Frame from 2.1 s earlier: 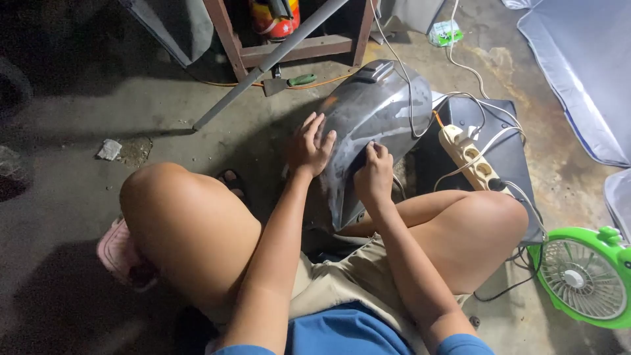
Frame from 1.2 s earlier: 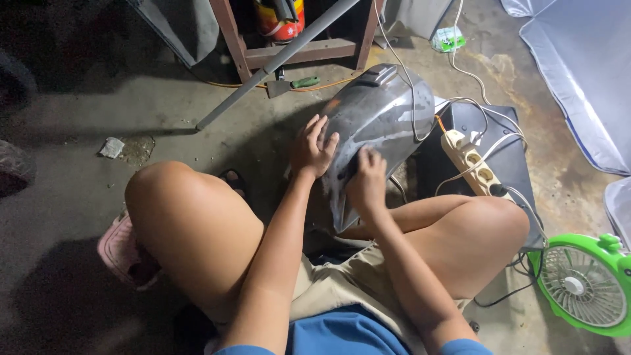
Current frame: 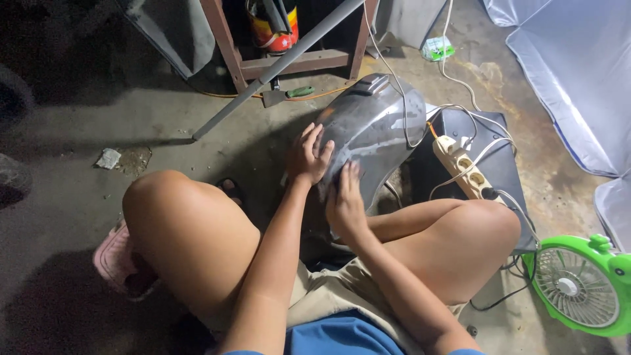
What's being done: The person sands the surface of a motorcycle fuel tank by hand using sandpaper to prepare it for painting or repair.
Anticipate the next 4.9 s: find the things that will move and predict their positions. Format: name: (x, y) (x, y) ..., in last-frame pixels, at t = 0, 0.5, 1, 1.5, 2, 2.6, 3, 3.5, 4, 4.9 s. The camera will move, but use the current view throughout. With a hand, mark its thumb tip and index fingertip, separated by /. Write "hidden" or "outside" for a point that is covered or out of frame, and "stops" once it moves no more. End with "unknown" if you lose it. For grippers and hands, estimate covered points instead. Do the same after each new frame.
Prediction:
dark folded sandpaper: (340, 178) (351, 169) (345, 176) (348, 172) (365, 154) (350, 172) (354, 163) (354, 174) (361, 167) (365, 174)
right hand: (331, 188)/(345, 164) (349, 175)/(362, 151) (344, 185)/(353, 161) (347, 181)/(354, 157) (361, 160)/(375, 137) (352, 182)/(357, 156) (355, 172)/(363, 147) (354, 195)/(356, 159) (362, 182)/(353, 168) (362, 182)/(359, 169)

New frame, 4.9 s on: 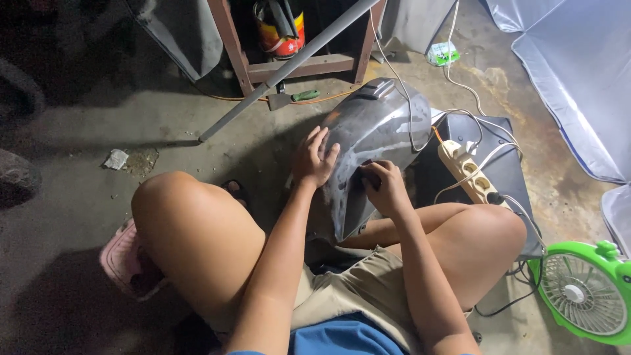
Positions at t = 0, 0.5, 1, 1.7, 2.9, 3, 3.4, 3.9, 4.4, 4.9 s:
dark folded sandpaper: (369, 175) (364, 177) (365, 165) (366, 158) (366, 159) (358, 171) (363, 164) (355, 169) (369, 161) (368, 165)
right hand: (365, 183)/(363, 169) (359, 180)/(358, 171) (370, 168)/(365, 162) (369, 164)/(365, 157) (365, 174)/(363, 159) (357, 187)/(353, 172) (363, 175)/(360, 164) (355, 183)/(352, 171) (367, 173)/(366, 160) (367, 179)/(365, 165)

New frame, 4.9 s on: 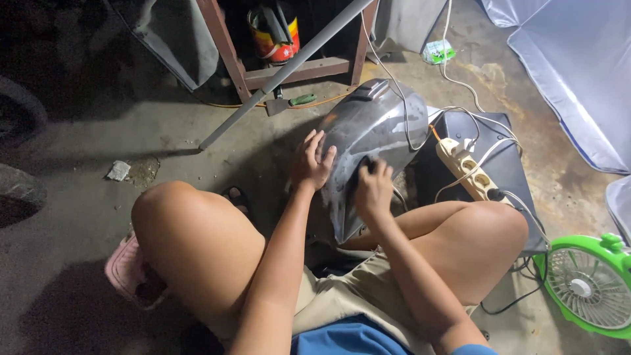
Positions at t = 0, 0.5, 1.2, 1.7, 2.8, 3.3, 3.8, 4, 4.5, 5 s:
dark folded sandpaper: (366, 165) (360, 174) (356, 177) (373, 158) (356, 175) (371, 160) (359, 176) (374, 160) (357, 178) (371, 162)
right hand: (366, 179)/(363, 165) (361, 189)/(357, 175) (357, 197)/(351, 180) (367, 178)/(367, 156) (356, 195)/(353, 174) (366, 183)/(366, 162) (357, 200)/(354, 175) (367, 184)/(367, 158) (357, 205)/(352, 179) (364, 186)/(366, 159)

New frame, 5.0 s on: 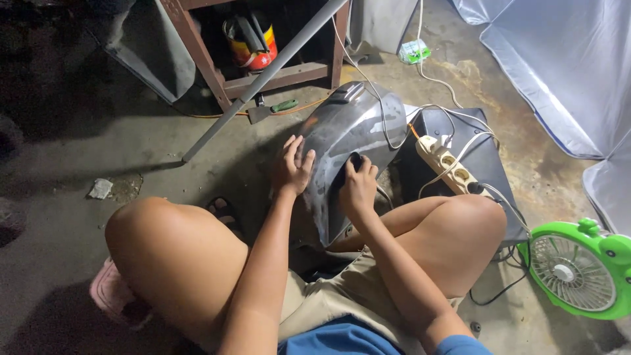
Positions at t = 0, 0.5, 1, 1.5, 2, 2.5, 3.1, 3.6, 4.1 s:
dark folded sandpaper: (355, 162) (342, 175) (356, 158) (338, 177) (352, 159) (339, 176) (351, 164) stops
right hand: (350, 185)/(350, 159) (342, 197)/(338, 176) (353, 177)/(351, 157) (338, 200)/(334, 179) (349, 181)/(349, 158) (338, 194)/(335, 179) (348, 186)/(346, 162) (348, 192)/(345, 166) (348, 192)/(345, 165)

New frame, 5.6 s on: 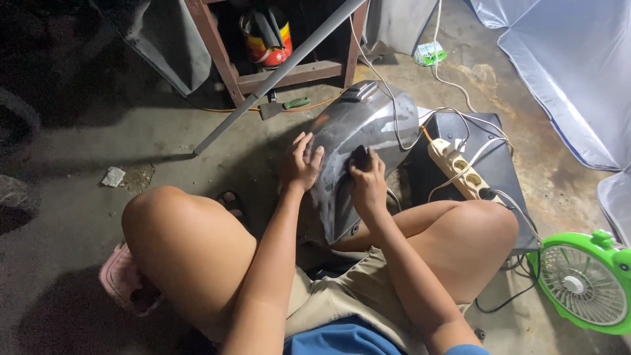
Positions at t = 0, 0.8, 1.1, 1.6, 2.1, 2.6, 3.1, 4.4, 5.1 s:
dark folded sandpaper: (360, 158) (354, 163) (356, 159) (360, 157) (348, 169) (361, 154) (349, 170) stops
right hand: (354, 178)/(348, 164) (348, 178)/(342, 165) (351, 174)/(345, 159) (350, 174)/(347, 156) (342, 190)/(337, 171) (355, 169)/(351, 153) (345, 188)/(339, 172) (344, 186)/(340, 175) (346, 177)/(343, 174)

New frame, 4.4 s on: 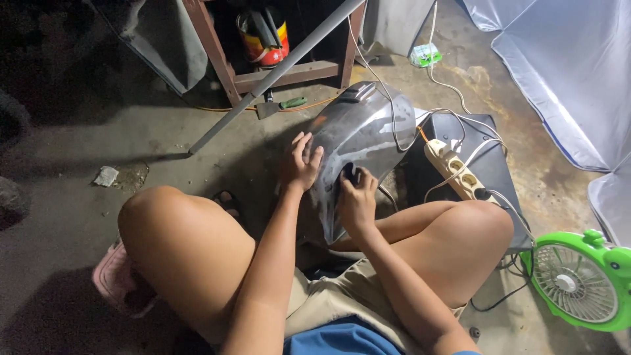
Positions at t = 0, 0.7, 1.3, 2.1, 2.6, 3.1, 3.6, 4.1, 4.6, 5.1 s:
dark folded sandpaper: (350, 173) (352, 168) (351, 173) (368, 158) (350, 175) (364, 157) (348, 173) (363, 158) (345, 173) (356, 157)
right hand: (344, 186)/(339, 175) (345, 177)/(342, 174) (342, 183)/(341, 182) (357, 162)/(356, 164) (342, 186)/(340, 184) (355, 161)/(354, 164) (340, 184)/(339, 181) (353, 162)/(351, 166) (337, 184)/(337, 180) (345, 168)/(345, 164)

